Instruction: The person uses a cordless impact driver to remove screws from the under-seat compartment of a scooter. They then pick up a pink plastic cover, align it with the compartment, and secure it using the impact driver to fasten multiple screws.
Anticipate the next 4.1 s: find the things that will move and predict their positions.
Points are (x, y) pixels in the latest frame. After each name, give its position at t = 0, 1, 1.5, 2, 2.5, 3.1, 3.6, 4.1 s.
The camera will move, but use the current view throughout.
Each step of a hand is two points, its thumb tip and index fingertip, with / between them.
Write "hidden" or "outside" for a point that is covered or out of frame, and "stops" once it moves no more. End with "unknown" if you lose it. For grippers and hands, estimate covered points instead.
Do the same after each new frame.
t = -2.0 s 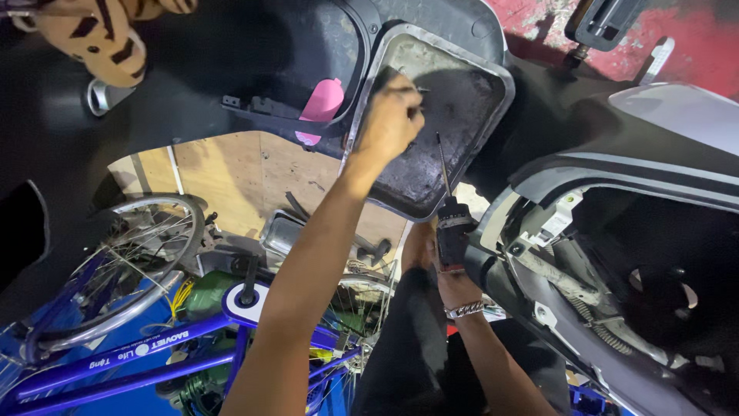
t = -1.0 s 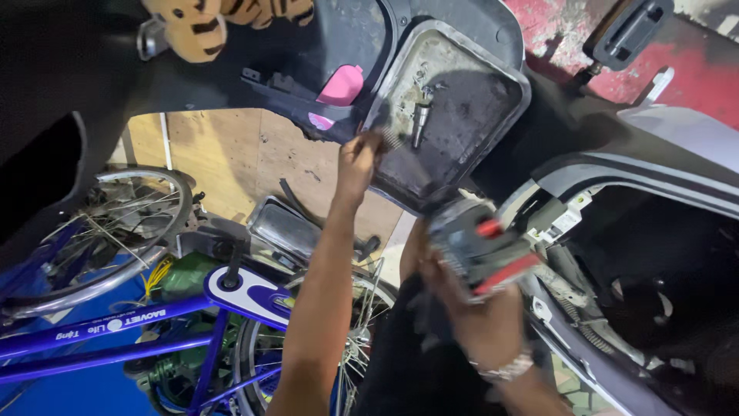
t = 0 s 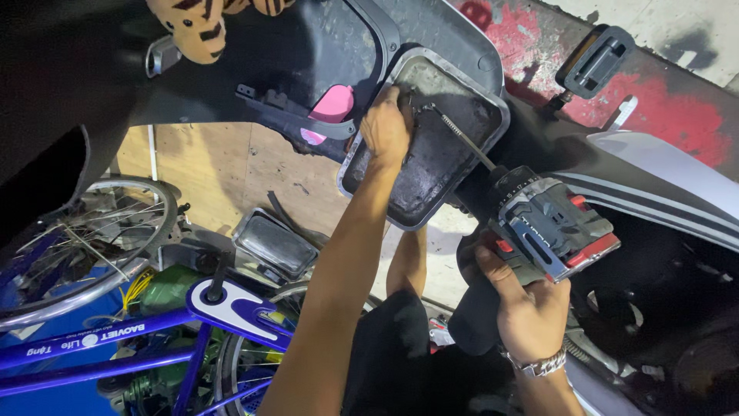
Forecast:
cordless impact driver: (548, 225) (544, 228) (541, 226) outside outside outside outside outside
handful of small screws: (406, 104) (400, 118) (423, 178) (469, 294) outside outside outside outside
left hand: (402, 101)/(397, 92) (403, 106)/(409, 103) (416, 86)/(410, 92) (452, 219)/(465, 211) outside outside outside outside
right hand: (482, 256)/(493, 239) (477, 256)/(486, 242) (476, 255)/(488, 235) outside outside outside outside outside

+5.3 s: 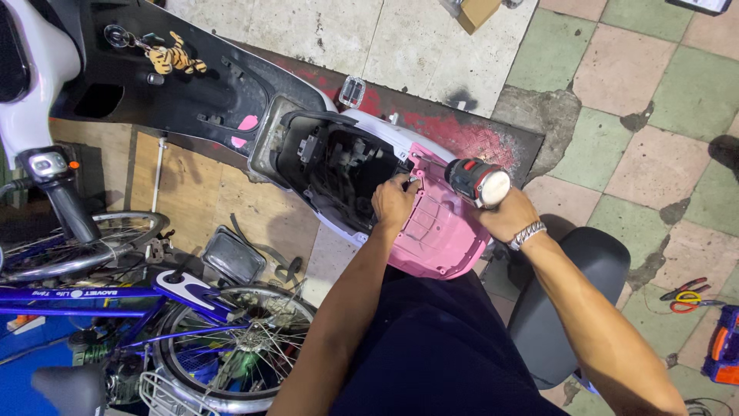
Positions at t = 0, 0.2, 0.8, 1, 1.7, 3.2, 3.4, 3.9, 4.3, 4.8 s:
cordless impact driver: (478, 183) (477, 178) (477, 172) (476, 174) (521, 223) (512, 243) (512, 237) (496, 193) (487, 184) (486, 178)
handful of small screws: (408, 184) (408, 183) (408, 183) (408, 184) (409, 203) (417, 197) hidden hidden hidden hidden
left hand: (419, 181)/(409, 176) (420, 181)/(409, 176) (420, 181)/(410, 176) (419, 180)/(410, 176) (402, 192)/(411, 190) (416, 182)/(426, 187) (423, 184)/(421, 188) (435, 195)/(407, 190) stops
right hand: (475, 211)/(478, 193) (478, 206)/(480, 187) (487, 202)/(491, 187) (490, 199)/(495, 187) (507, 251)/(516, 224) (494, 271)/(500, 252) (495, 262)/(504, 245) (491, 223)/(496, 208) (492, 212)/(500, 200) (512, 200)/(511, 182)

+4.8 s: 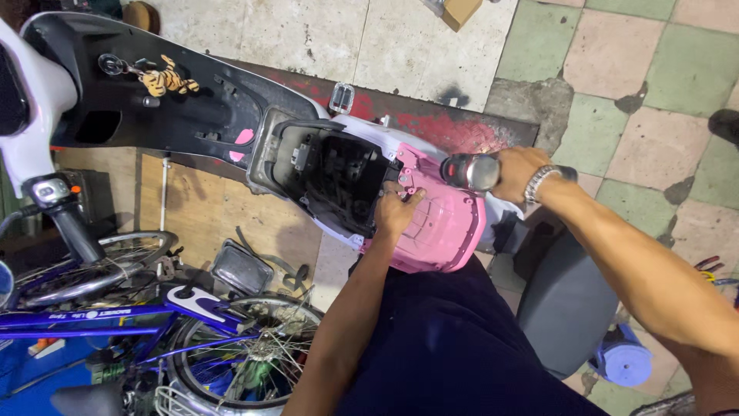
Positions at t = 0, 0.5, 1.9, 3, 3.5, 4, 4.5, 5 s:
cordless impact driver: (471, 172) (476, 262) (409, 329) (409, 306) (411, 300) stops
handful of small screws: hidden (381, 223) (346, 253) (359, 260) hidden hidden hidden hidden
left hand: (422, 196)/(397, 193) (370, 220)/(376, 215) (344, 238)/(351, 242) (365, 257)/(365, 248) (373, 259)/(371, 257) (372, 253)/(377, 253) stops
right hand: (497, 192)/(496, 175) (460, 293)/(462, 269) (390, 345)/(397, 329) (395, 331)/(405, 315) (399, 325)/(410, 309) (411, 320)/(419, 311) (413, 319)/(430, 308) (423, 311)/(433, 295)

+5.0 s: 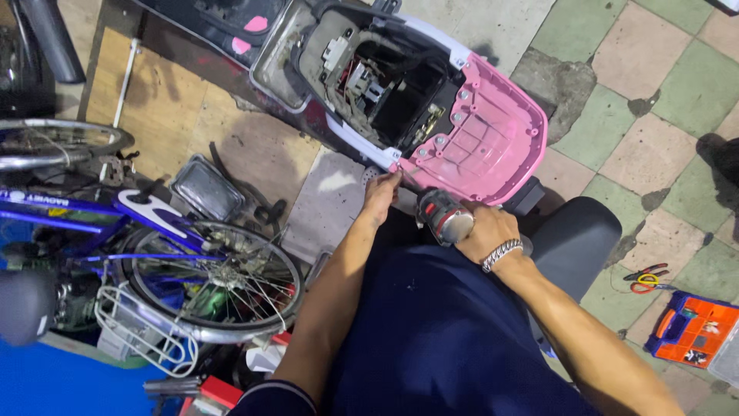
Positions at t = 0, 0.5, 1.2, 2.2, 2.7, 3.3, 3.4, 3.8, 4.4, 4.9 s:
cordless impact driver: (446, 217) (450, 205) (457, 208) (466, 240) (478, 220) (476, 212) (474, 213) (468, 208) (494, 218) (497, 220)
handful of small screws: hidden hidden (391, 179) hidden hidden hidden hidden hidden hidden (407, 185)
left hand: (400, 173)/(403, 180) (403, 173)/(405, 180) (395, 172)/(391, 166) (388, 176)/(394, 181) (395, 187)/(401, 187) (410, 170)/(413, 179) (411, 172)/(412, 179) (418, 178)/(416, 176) (391, 188)/(397, 187) (398, 184)/(401, 179)
right hand: (460, 235)/(472, 221) (466, 228)/(475, 219) (468, 231)/(472, 217) (484, 244)/(480, 223) (492, 240)/(489, 220) (490, 235)/(490, 213) (489, 234)/(490, 215) (483, 231)/(486, 217) (492, 240)/(493, 221) (499, 240)/(497, 224)

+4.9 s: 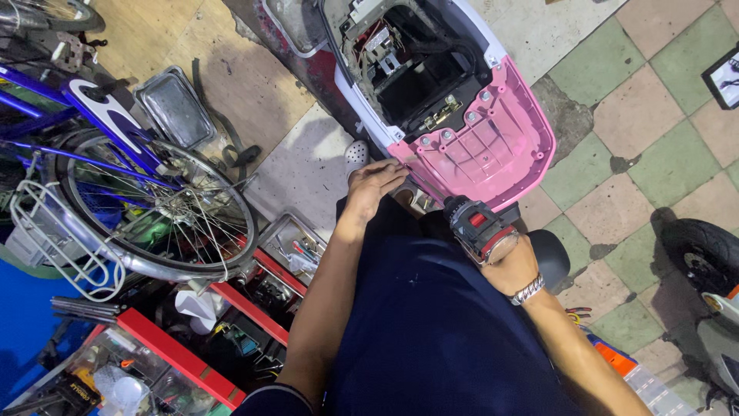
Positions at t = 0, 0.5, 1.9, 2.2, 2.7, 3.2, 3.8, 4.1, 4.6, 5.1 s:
cordless impact driver: (480, 230) (478, 232) (442, 213) (441, 210) (431, 208) (436, 216) (466, 247) (466, 246) (465, 246) (460, 244)
left hand: (392, 165)/(397, 161) (390, 155)/(395, 159) (401, 154)/(397, 145) (397, 157)/(397, 145) (395, 160)/(390, 163) (390, 172)/(392, 169) (394, 150)/(404, 154) (398, 153)/(408, 156) (404, 159)/(413, 162) (419, 159)/(417, 166)
right hand: (476, 250)/(479, 234) (475, 254)/(478, 239) (455, 235)/(463, 210) (454, 232)/(460, 212) (446, 231)/(453, 203) (455, 225)/(455, 195) (470, 258)/(476, 232) (469, 257)/(476, 230) (471, 261)/(478, 233) (482, 254)/(480, 231)

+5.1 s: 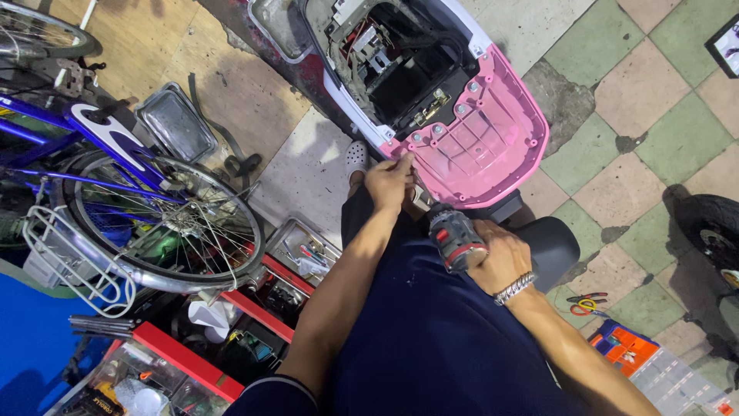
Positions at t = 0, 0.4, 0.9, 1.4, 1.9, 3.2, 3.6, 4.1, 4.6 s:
cordless impact driver: (456, 239) (438, 218) (431, 217) (427, 221) (433, 235) (560, 139) (554, 133) (563, 99) (561, 100)
left hand: (412, 156)/(411, 163) (407, 168)/(409, 167) (405, 165)/(404, 171) (410, 169)/(406, 172) (402, 157)/(403, 150) (482, 136)/(469, 96) stops
right hand: (478, 248)/(475, 224) (454, 236)/(458, 211) (449, 237)/(454, 210) (450, 235)/(455, 207) (464, 242)/(461, 209) (524, 165)/(529, 155) (531, 163)/(536, 145) (560, 136)/(571, 124) (572, 139)/(583, 134)

